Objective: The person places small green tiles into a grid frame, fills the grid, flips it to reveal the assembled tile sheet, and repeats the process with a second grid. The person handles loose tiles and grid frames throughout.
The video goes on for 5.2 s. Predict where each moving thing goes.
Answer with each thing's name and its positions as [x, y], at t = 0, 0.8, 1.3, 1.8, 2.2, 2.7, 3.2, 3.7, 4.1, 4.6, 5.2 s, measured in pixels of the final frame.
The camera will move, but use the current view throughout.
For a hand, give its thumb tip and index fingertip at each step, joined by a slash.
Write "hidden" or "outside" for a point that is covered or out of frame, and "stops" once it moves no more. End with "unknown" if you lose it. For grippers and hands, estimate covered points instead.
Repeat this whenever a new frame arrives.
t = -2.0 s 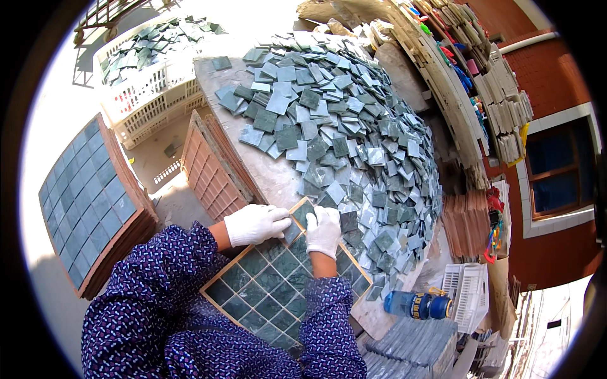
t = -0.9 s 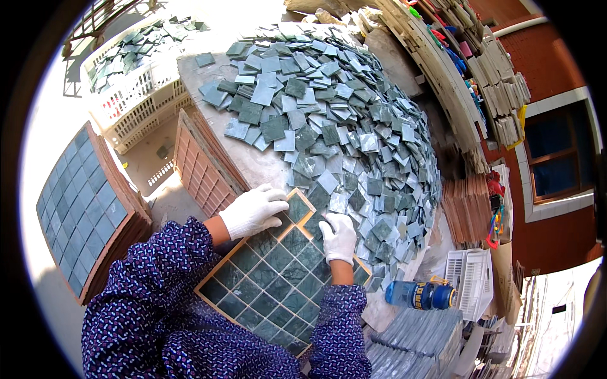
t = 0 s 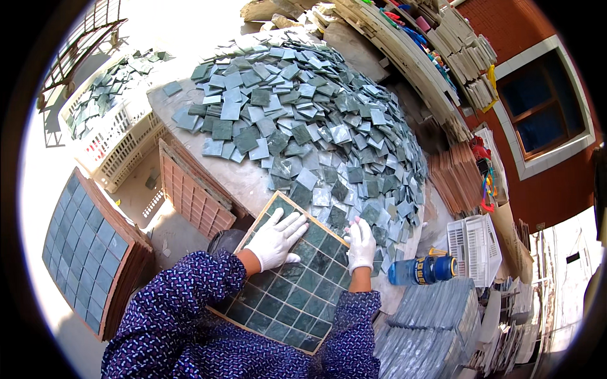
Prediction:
small green tile: hidden [287, 314] [287, 314] [287, 314] [287, 314] [287, 314] [276, 304] [278, 298] [205, 274] [212, 268] hidden
small green tile: hidden hidden hidden hidden hidden hidden hidden hidden [332, 220] [273, 305] [274, 305]
left hand: [300, 257]/[306, 223] [249, 275]/[256, 246] [339, 275]/[347, 247] [263, 252]/[269, 224] [193, 309]/[199, 300] [251, 324]/[258, 295] [277, 325]/[285, 318] [273, 297]/[278, 289] [194, 268]/[203, 263] [200, 267]/[208, 257] [133, 101]/[144, 100]
right hand: [352, 224]/[353, 217] [322, 255]/[345, 237] [317, 311]/[332, 297] [323, 311]/[345, 299] [220, 318]/[225, 288] [339, 339]/[355, 333] [285, 289]/[290, 279] [326, 249]/[335, 233] [321, 232]/[336, 213] [279, 297]/[285, 279] [300, 300]/[308, 286]

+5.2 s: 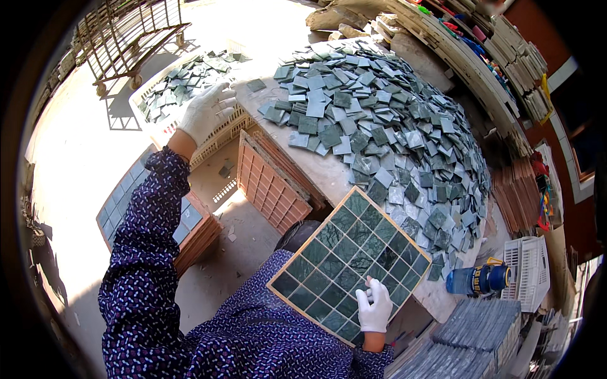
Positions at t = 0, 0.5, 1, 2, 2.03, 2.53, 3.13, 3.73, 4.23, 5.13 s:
yellow grid frame: [349, 265] [349, 267] [350, 267] hidden hidden hidden hidden hidden hidden [359, 279]
reddish-brown grid tray: [269, 189] [264, 183] [244, 182] [375, 248] [371, 255] [359, 275] [365, 264] [355, 269] [347, 266] [355, 286]
left hand: [220, 89]/[228, 90] [284, 178]/[274, 187] [267, 203]/[262, 202] [234, 231]/[268, 232] [254, 247]/[268, 244] [281, 268]/[277, 267] [286, 253]/[294, 248] [297, 253]/[274, 250] [309, 233]/[310, 228] [316, 243]/[336, 230]
right hand: [359, 292]/[369, 280] [374, 305]/[384, 294] [374, 305]/[383, 295] [401, 315]/[397, 299] [397, 318]/[392, 306] [389, 330]/[387, 321] [390, 329]/[387, 317] [384, 316]/[381, 321] [373, 310]/[374, 314] [416, 303]/[422, 297]

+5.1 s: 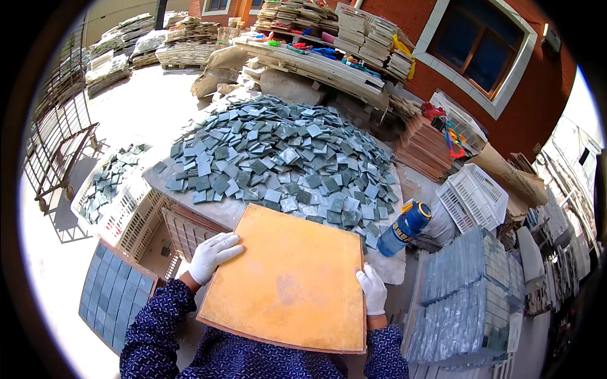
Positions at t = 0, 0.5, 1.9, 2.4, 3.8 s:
yellow grid frame: [286, 280] [284, 276] [289, 258] [315, 172] [305, 187]
left hand: [234, 264]/[242, 247] [242, 244]/[249, 233] [224, 220]/[236, 202] [271, 194]/[266, 186] [293, 265]/[280, 233]
right hand: [355, 278]/[356, 270] [340, 261]/[340, 254] [413, 258]/[392, 242] [353, 216]/[366, 209] [344, 287]/[349, 278]

